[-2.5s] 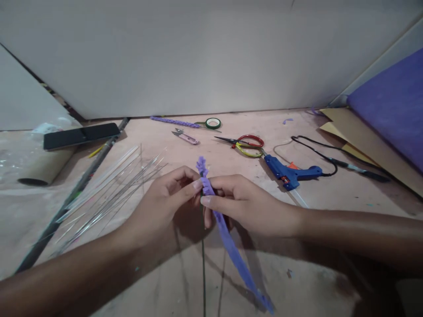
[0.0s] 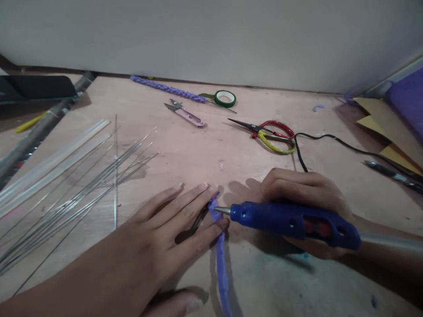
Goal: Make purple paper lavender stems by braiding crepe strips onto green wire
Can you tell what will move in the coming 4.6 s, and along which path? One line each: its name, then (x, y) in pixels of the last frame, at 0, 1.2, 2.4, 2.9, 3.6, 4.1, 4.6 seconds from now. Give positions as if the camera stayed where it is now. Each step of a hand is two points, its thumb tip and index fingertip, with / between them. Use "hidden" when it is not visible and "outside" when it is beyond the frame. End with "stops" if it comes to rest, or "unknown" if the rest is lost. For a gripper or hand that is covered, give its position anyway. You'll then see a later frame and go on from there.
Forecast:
purple crepe strip on green wire stem: (220, 236) (223, 238) (224, 241) (224, 243) (224, 246) (223, 249) (223, 253)
blue hot glue gun: (291, 221) (283, 218) (285, 220) (288, 222) (290, 224) (292, 227) (329, 249)
left hand: (191, 285)/(231, 227) (192, 289)/(233, 229) (191, 279)/(231, 230) (188, 280)/(232, 232) (196, 282)/(236, 235) (193, 283)/(236, 240) (197, 287)/(233, 240)
right hand: (274, 234)/(267, 214) (268, 228)/(267, 214) (272, 229)/(271, 216) (274, 233)/(272, 216) (270, 233)/(272, 218) (277, 236)/(277, 220) (297, 254)/(309, 238)

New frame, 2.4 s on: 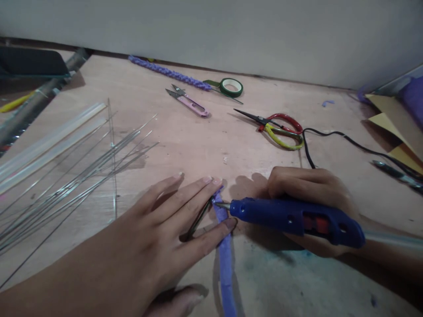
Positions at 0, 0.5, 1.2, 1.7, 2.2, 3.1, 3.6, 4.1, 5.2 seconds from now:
purple crepe strip on green wire stem: (225, 236) (225, 238) (225, 241) (224, 244) (224, 248) (224, 254) (223, 229) (231, 230) (229, 247)
blue hot glue gun: (294, 218) (297, 221) (299, 222) (302, 226) (349, 252) (331, 157) stops
left hand: (189, 273)/(233, 225) (187, 274)/(234, 228) (194, 276)/(239, 231) (192, 277)/(239, 236) (196, 281)/(235, 236) (195, 270)/(240, 236) (193, 276)/(236, 238) (209, 206)/(214, 179) (263, 270)/(253, 271)
right hand: (278, 227)/(277, 213) (281, 231)/(278, 213) (276, 231)/(277, 215) (283, 234)/(283, 217) (309, 256)/(320, 238) (231, 205)/(212, 194) (224, 203)/(212, 202) (236, 189)/(236, 196) (226, 195)/(235, 205)

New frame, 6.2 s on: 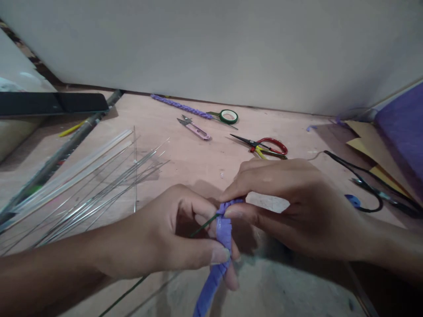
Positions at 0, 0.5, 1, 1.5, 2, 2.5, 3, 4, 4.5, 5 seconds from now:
purple crepe strip on green wire stem: (224, 240) (225, 244) (227, 245) (228, 248) (228, 244) (227, 241) (226, 242) (228, 247) stops
left hand: (239, 261)/(243, 278) (242, 268)/(247, 282) (238, 274)/(251, 271) (243, 283)/(247, 284) (241, 266)/(248, 272) (240, 259)/(246, 264) (234, 263)/(247, 264) (236, 274)/(243, 275) (234, 269)/(250, 270) (234, 269)/(246, 272)
right hand: (225, 220)/(224, 222) (230, 223)/(230, 228) (230, 223)/(234, 227) (234, 240)/(245, 240) (228, 219)/(230, 221) (230, 222)/(226, 220) (235, 226)/(237, 233) (227, 233)/(238, 233) (231, 225)/(237, 229) (233, 230)/(235, 233)

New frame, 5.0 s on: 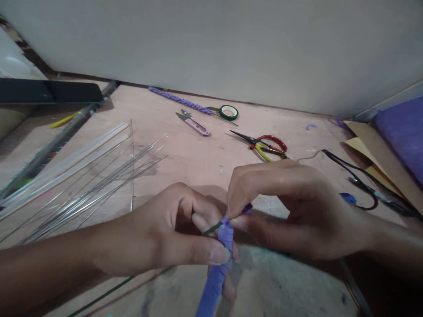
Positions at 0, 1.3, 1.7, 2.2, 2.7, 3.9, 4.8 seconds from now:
purple crepe strip on green wire stem: (225, 242) (225, 239) (223, 234) (221, 236) (222, 235) (221, 232) (220, 235)
left hand: (232, 266)/(245, 268) (234, 263)/(242, 265) (232, 260)/(236, 263) (238, 252)/(240, 261) (239, 243)/(245, 267) (235, 241)/(237, 260) (229, 235)/(241, 256)

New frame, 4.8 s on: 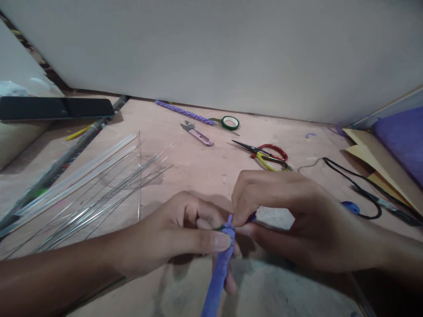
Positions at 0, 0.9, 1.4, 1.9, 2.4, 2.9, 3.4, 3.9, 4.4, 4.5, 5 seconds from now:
purple crepe strip on green wire stem: (227, 245) (225, 242) (225, 242) (225, 237) (222, 234) (226, 235) (224, 230) (223, 238) (222, 228) (222, 228) (227, 233)
left hand: (235, 244)/(247, 265) (240, 234)/(229, 255) (239, 233)/(245, 251) (237, 217)/(238, 246) (235, 220)/(228, 244) (237, 215)/(232, 244) (233, 210)/(228, 242) (236, 227)/(220, 241) (232, 202)/(230, 227) (232, 202)/(230, 222) (239, 220)/(226, 242)
right hand: (239, 229)/(241, 238) (237, 218)/(238, 226) (240, 221)/(246, 234) (243, 218)/(252, 235) (240, 218)/(236, 215) (238, 209)/(231, 207) (233, 201)/(238, 212) (232, 218)/(231, 223) (266, 177)/(265, 188) (265, 167)/(273, 182) (230, 206)/(230, 207)

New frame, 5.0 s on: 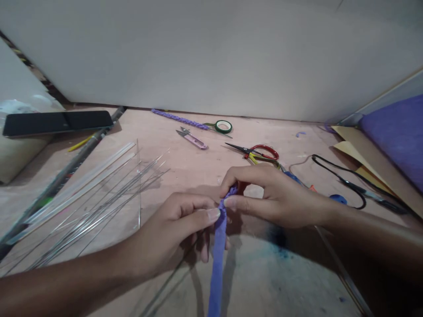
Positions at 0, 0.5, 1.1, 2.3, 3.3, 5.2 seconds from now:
purple crepe strip on green wire stem: (220, 229) (226, 254) (227, 301) (223, 260) (211, 244) (211, 234)
blue hot glue gun: (305, 188) (305, 188) (305, 188) (305, 188) (302, 194) (270, 234)
left hand: (230, 216)/(221, 237) (242, 240)/(223, 254) (240, 280)/(226, 275) (225, 231)/(218, 246) (204, 216)/(211, 213) (215, 240)/(221, 207)
right hand: (223, 204)/(223, 205) (228, 212)/(232, 212) (237, 267)/(241, 267) (245, 242)/(231, 235) (310, 200)/(295, 189) (252, 236)/(253, 225)

